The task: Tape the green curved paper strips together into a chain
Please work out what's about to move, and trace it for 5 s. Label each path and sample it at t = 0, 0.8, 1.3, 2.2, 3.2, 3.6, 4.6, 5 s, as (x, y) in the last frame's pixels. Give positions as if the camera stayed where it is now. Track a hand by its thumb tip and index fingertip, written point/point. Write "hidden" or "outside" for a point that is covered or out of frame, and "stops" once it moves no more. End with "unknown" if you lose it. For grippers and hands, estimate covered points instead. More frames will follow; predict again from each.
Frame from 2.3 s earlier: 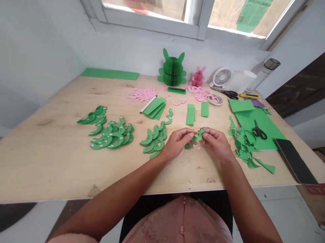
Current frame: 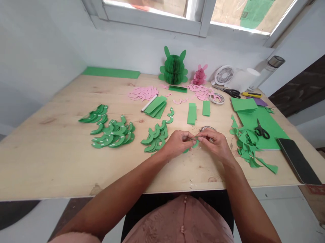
green curved paper strip: (194, 143) (193, 143) (192, 149) (190, 143) (189, 143) stops
left hand: (198, 143)/(197, 144) (198, 142)/(196, 142) (198, 143)/(195, 144) (194, 135)/(190, 137) (194, 135)/(190, 137) (194, 136)/(190, 137) (192, 133)/(189, 135) (192, 133)/(189, 135)
right hand: (198, 138)/(194, 139) (200, 136)/(200, 139) (199, 136)/(198, 139) (216, 127)/(213, 128) (208, 130)/(204, 129) (207, 129)/(204, 130) (207, 129)/(207, 133) (206, 129)/(206, 133)

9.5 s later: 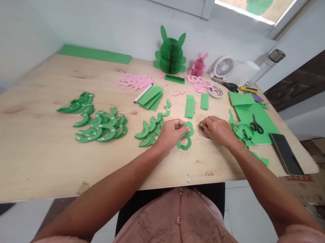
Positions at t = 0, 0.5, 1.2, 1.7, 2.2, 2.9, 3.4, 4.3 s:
right hand: (205, 125)/(204, 127) (206, 127)/(207, 129) (200, 132)/(197, 135) (199, 131)/(199, 136) (199, 132)/(199, 137) (199, 132)/(200, 138) (199, 132)/(200, 138) (202, 132)/(200, 137)

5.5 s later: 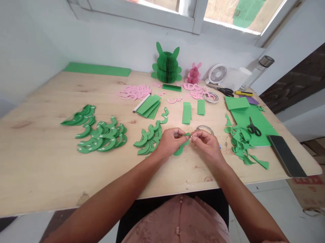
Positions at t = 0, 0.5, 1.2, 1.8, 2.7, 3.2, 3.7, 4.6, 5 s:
green curved paper strip: (183, 143) (186, 144) (194, 140) (189, 128) (190, 129) (188, 130) (186, 129) stops
left hand: (193, 136)/(187, 140) (194, 138)/(188, 141) (191, 144)/(191, 146) (191, 139)/(189, 137) (193, 139)/(191, 140) (194, 140)/(191, 142) (191, 139)/(190, 140) stops
right hand: (192, 137)/(192, 139) (192, 138)/(193, 139) (204, 132)/(204, 134) (201, 137)/(198, 138) (198, 138)/(195, 138) (196, 139)/(193, 140) (197, 139)/(192, 139) stops

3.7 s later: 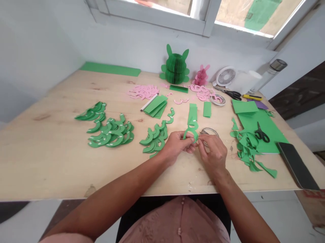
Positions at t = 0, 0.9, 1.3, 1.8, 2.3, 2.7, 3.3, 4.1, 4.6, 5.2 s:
green curved paper strip: (192, 131) (191, 131) (190, 131) (192, 130) (195, 133) (196, 132) (197, 132) (198, 135) (195, 138) (199, 149)
left hand: (197, 141)/(195, 142) (198, 141)/(195, 143) (197, 141)/(195, 141) (198, 140)/(195, 141) (200, 143)/(197, 145) (201, 145)/(197, 144) (200, 142)/(197, 145) (198, 133)/(197, 138) (198, 136)/(194, 140) (203, 147)/(199, 149)

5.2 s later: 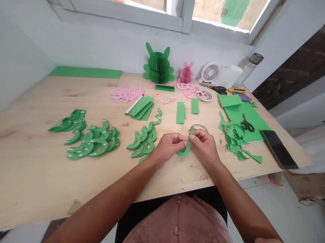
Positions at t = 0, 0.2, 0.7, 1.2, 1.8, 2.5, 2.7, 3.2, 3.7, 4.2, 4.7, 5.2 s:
green curved paper strip: (187, 146) (188, 148) (186, 151) (185, 151) (181, 152) (178, 146) (176, 144) stops
left hand: (190, 143)/(188, 146) (191, 145)/(189, 147) (192, 145)/(188, 146) (191, 142)/(187, 145) (189, 141)/(186, 145) (185, 138)/(182, 140) (183, 134)/(180, 137) stops
right hand: (190, 136)/(191, 139) (192, 134)/(193, 139) (190, 136)/(191, 139) (188, 138)/(189, 141) (189, 138)/(189, 140) (199, 130)/(198, 133) (212, 126)/(207, 129) (204, 132)/(202, 132) (198, 141)/(195, 138) (211, 158)/(210, 162) (220, 162)/(224, 171) (199, 177)/(194, 162)

